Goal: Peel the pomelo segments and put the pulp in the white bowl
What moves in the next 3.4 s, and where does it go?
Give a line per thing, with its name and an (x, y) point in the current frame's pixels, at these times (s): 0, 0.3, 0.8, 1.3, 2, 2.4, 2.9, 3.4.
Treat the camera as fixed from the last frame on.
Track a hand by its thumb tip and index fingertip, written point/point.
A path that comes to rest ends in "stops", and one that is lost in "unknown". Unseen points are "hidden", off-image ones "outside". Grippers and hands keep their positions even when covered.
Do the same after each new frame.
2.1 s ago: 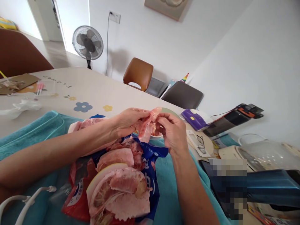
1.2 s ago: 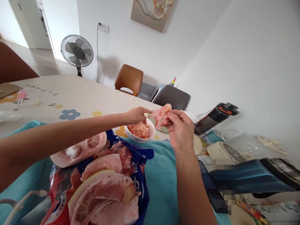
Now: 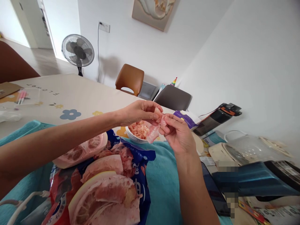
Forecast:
pink pomelo segment with membrane: (157, 127) (158, 128) (157, 123) (158, 125) (163, 128) (169, 125) (162, 126) (165, 128)
left hand: (163, 117)/(163, 114) (160, 118)/(163, 114) (155, 113)/(158, 109) (161, 116)/(161, 116) (159, 121)/(154, 121) (142, 118)/(145, 117) (171, 116)/(156, 120) (156, 119)/(154, 123)
right hand: (164, 118)/(164, 119) (166, 118)/(167, 120) (164, 115)/(165, 118) (162, 115)/(163, 119) (159, 114)/(163, 119) (174, 111)/(178, 117) (170, 114)/(169, 115) (163, 114)/(167, 116)

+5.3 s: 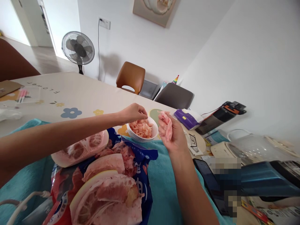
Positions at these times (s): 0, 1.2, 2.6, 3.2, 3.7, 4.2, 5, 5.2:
pink pomelo segment with membrane: (165, 126) (161, 127) (170, 144) hidden hidden hidden hidden hidden
small piece of pomelo pulp: hidden hidden (135, 115) (120, 138) hidden hidden (122, 129) (122, 127)
left hand: (149, 117)/(147, 119) (154, 116)/(155, 119) (144, 108)/(146, 111) (121, 116)/(132, 127) (120, 116)/(137, 132) (126, 120)/(138, 135) (127, 132)/(130, 129) (127, 129)/(127, 129)
right hand: (163, 111)/(165, 118) (157, 116)/(155, 116) (162, 126)/(155, 124) (133, 159)/(124, 158) (129, 133)/(129, 140) (129, 133)/(128, 139) (149, 123)/(149, 122) unknown

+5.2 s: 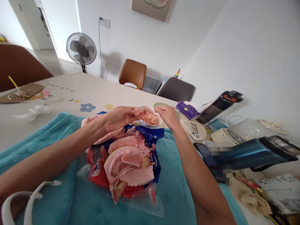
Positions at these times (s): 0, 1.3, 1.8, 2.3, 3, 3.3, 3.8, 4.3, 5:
small piece of pomelo pulp: (137, 112) (155, 108) (158, 107) (158, 110) (157, 108) (157, 110) (163, 111) (161, 109) (158, 105)
left hand: (140, 113)/(141, 113) (154, 108)/(156, 103) (159, 108)/(157, 105) (158, 109)/(157, 108) (156, 107)/(159, 106) (157, 107)/(157, 106) (154, 105)/(156, 105) (163, 112)/(163, 107) (157, 107)/(158, 105)

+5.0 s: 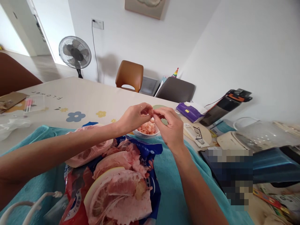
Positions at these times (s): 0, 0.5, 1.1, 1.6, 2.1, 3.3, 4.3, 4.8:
small piece of pomelo pulp: (153, 113) (154, 115) (155, 118) (151, 116) (153, 119) (147, 114) (149, 116) (153, 116)
left hand: (152, 115)/(153, 112) (153, 118)/(154, 118) (154, 120)/(156, 117) (152, 118)/(152, 119) (152, 121)/(155, 120) (145, 117)/(149, 111) (148, 111)/(150, 117) (156, 113)/(155, 116)
right hand: (156, 115)/(152, 113) (156, 118)/(153, 120) (157, 117)/(157, 119) (154, 118)/(150, 119) (155, 121)/(155, 122) (156, 127)/(155, 132) (148, 120)/(147, 115) (154, 115)/(154, 113)

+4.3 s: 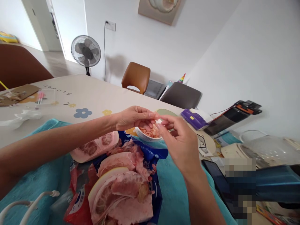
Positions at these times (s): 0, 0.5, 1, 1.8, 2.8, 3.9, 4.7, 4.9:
left hand: (158, 115)/(159, 121) (165, 118)/(163, 120) (159, 118)/(161, 119) (156, 119)/(160, 115) (158, 118)/(159, 118) (158, 117)/(158, 116) (156, 119)/(157, 118) (162, 119)/(161, 119)
right hand: (157, 124)/(156, 119) (162, 120)/(162, 117) (163, 122)/(160, 120) (164, 116)/(163, 117) (163, 117)/(164, 118) (162, 117)/(161, 114) (163, 119)/(162, 118) (162, 118)/(162, 117)

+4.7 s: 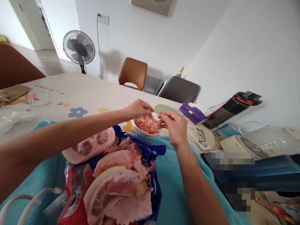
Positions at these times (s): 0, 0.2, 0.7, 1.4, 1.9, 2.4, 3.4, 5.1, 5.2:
left hand: (153, 114)/(154, 114) (159, 115)/(159, 114) (155, 116)/(156, 118) (150, 143)/(147, 150) unknown
right hand: (160, 114)/(159, 114) (159, 114)/(160, 113) (157, 115)/(158, 115) (163, 113)/(159, 117) (166, 131)/(162, 124) (152, 166)/(143, 155) (131, 187)/(121, 194) (145, 160)/(138, 148) (142, 165)/(132, 156)

